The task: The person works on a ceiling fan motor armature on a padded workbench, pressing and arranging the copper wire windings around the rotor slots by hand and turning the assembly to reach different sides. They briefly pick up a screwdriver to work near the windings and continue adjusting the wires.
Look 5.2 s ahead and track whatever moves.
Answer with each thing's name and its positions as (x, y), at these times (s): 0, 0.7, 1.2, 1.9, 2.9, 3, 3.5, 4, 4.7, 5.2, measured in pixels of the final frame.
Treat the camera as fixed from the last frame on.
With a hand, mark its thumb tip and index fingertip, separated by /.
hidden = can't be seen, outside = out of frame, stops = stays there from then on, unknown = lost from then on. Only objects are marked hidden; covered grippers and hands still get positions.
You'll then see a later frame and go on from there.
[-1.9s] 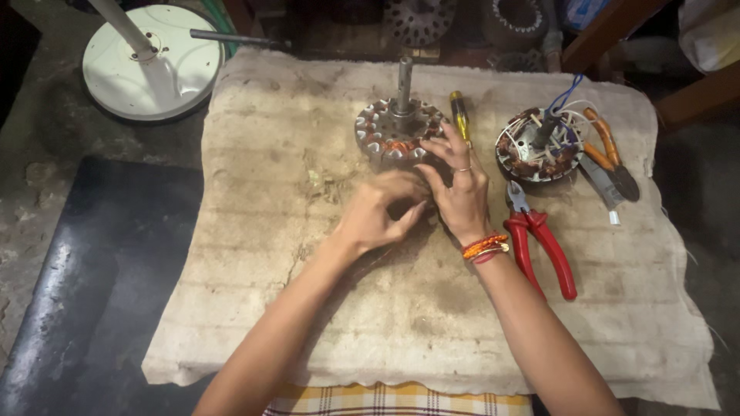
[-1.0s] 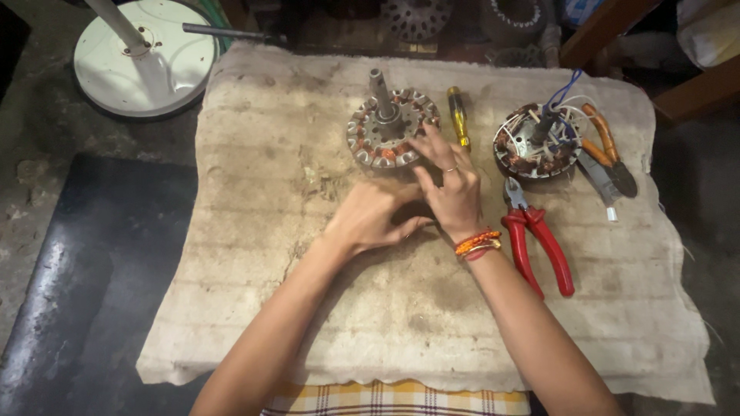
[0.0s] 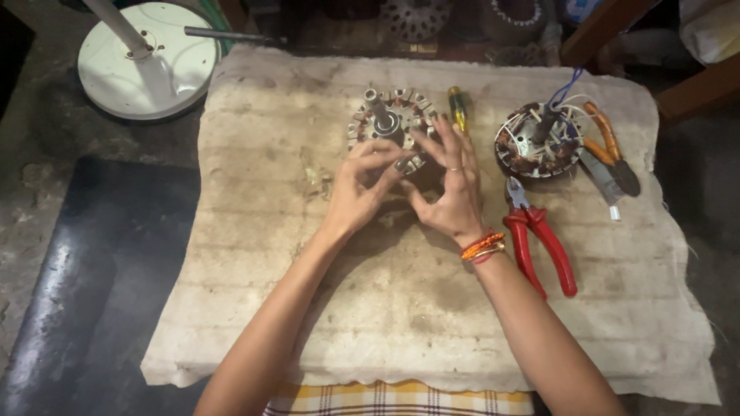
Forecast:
thin copper wire strand: hidden (394, 192) (409, 192) (420, 170) (434, 156) (433, 157) (426, 160) (425, 161) (424, 166) (407, 181)
left hand: (402, 171)/(410, 153) (385, 201)/(395, 154) (396, 180)/(415, 152) (399, 182)/(410, 154) (401, 182)/(412, 154) (406, 178)/(410, 150) (403, 163)/(396, 151) (398, 158)/(393, 151) (390, 149)/(388, 141) (380, 155)/(386, 141)
right hand: (403, 182)/(440, 124) (400, 187)/(416, 135) (409, 182)/(448, 136) (424, 169)/(451, 141) (439, 158)/(468, 133) (440, 157)/(466, 133) (439, 159)/(459, 135) (438, 160)/(453, 138) (432, 166)/(443, 141) (396, 182)/(411, 135)

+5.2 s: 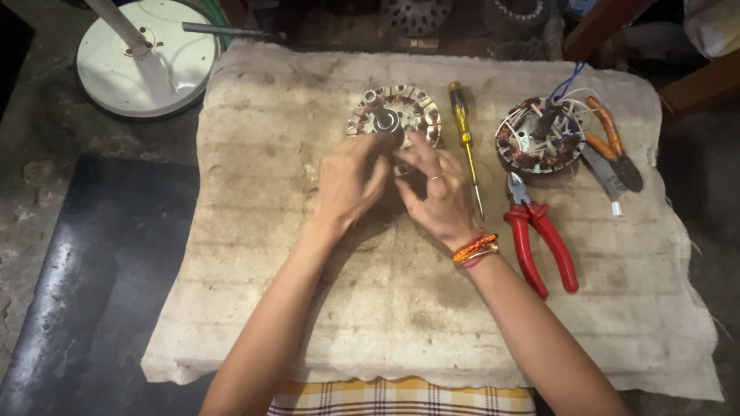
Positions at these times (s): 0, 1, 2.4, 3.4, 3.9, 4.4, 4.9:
thin copper wire strand: (408, 178) (372, 210) (416, 195) (422, 173) (378, 274) (370, 277) (366, 281)
left hand: (381, 151)/(386, 137) (387, 164)/(395, 140) (390, 167)/(420, 142) (393, 163)/(417, 143) (385, 162)/(414, 144) (383, 166)/(414, 143) (389, 163)/(415, 138)
right hand: (397, 178)/(412, 131) (389, 179)/(386, 153) (450, 153)/(449, 135) (431, 167)/(440, 129) (441, 151)/(458, 130) (455, 150)/(472, 126) (448, 150)/(450, 130)

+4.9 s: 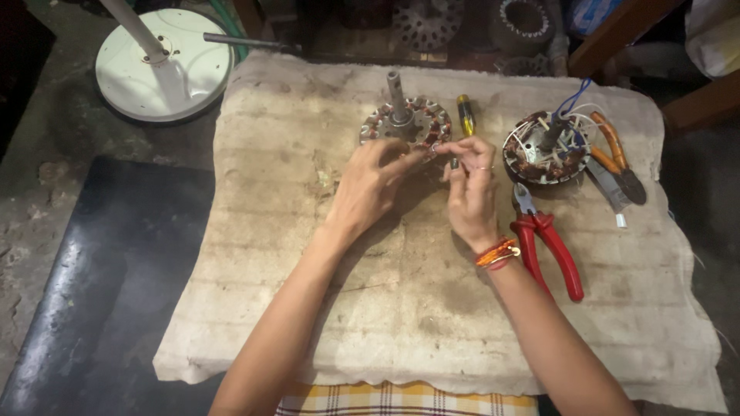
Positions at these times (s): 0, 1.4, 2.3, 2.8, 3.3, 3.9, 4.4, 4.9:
thin copper wire strand: (370, 288) (374, 287) (371, 289) (420, 178) (434, 181) (438, 177) (443, 179) (455, 167)
right hand: (454, 160)/(456, 140) (427, 179)/(435, 171) (429, 176)/(429, 175) (428, 185)/(427, 185) (440, 171)/(449, 170) (450, 170)/(461, 160) (473, 166)/(473, 157) (477, 163)/(481, 143)

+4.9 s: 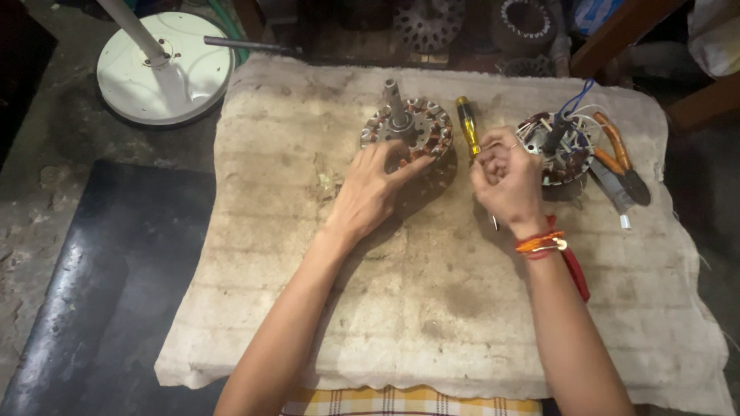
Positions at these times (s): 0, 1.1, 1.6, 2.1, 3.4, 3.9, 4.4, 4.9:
thin copper wire strand: (457, 169) (381, 278) (391, 272) (398, 270) (400, 268) (401, 263) (401, 265) (395, 267)
right hand: (479, 164)/(483, 144) (467, 157)/(469, 149) (472, 162)/(468, 145) (447, 167)/(450, 161) (450, 158)/(456, 164) (450, 150)/(459, 152) (448, 148)/(464, 150) (433, 169)/(444, 169)

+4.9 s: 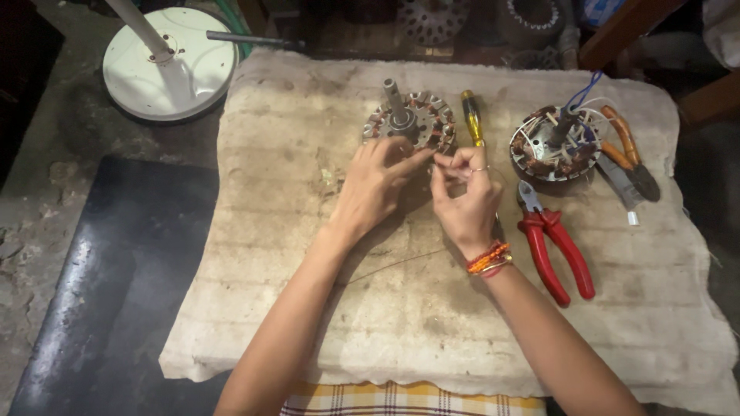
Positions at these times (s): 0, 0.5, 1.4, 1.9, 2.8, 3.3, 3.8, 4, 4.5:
thin copper wire strand: (399, 262) (397, 266) (397, 265) (409, 259) (429, 203) (442, 188) (424, 163) (422, 160) (432, 172)
left hand: (398, 179)/(430, 149) (395, 180)/(432, 148) (396, 173)/(428, 148) (394, 171)/(427, 149) (425, 191)/(432, 151) (432, 200)/(436, 187) (399, 160)/(400, 152) (390, 156)/(393, 148) (411, 186)/(401, 195)
right hand: (438, 164)/(449, 164) (419, 184)/(423, 180) (436, 175)/(442, 169) (438, 175)/(448, 170) (466, 158)/(480, 150) (468, 155)/(483, 150) (459, 162)/(460, 156) (460, 160)/(460, 151) (453, 166)/(457, 152)

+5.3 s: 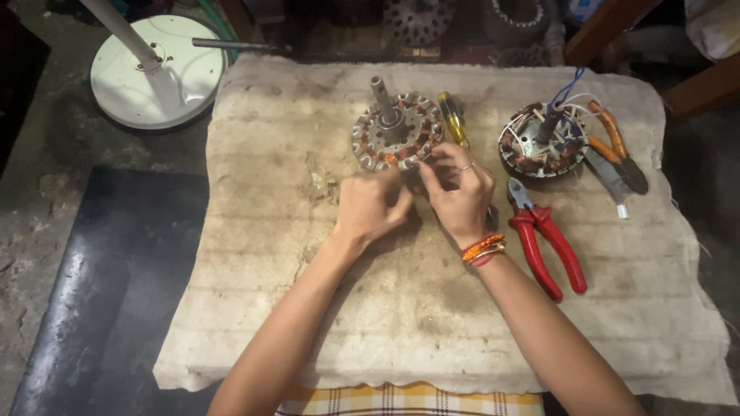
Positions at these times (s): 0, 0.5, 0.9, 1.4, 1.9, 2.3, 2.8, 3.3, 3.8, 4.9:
left hand: (404, 186)/(394, 191) (408, 192)/(405, 201) (404, 188)/(399, 201) (417, 194)/(410, 206) (420, 186)/(413, 199) (426, 189)/(424, 194) (429, 191)/(421, 200) (428, 195)/(425, 195) (417, 197)/(415, 194) (407, 198)/(405, 185)
right hand: (424, 164)/(434, 149) (416, 162)/(427, 146) (409, 166)/(423, 146) (417, 160)/(446, 130) (426, 166)/(453, 126) (434, 171)/(460, 125) (437, 176)/(462, 127) (436, 175)/(457, 132) (431, 173)/(436, 140) (407, 171)/(424, 131)

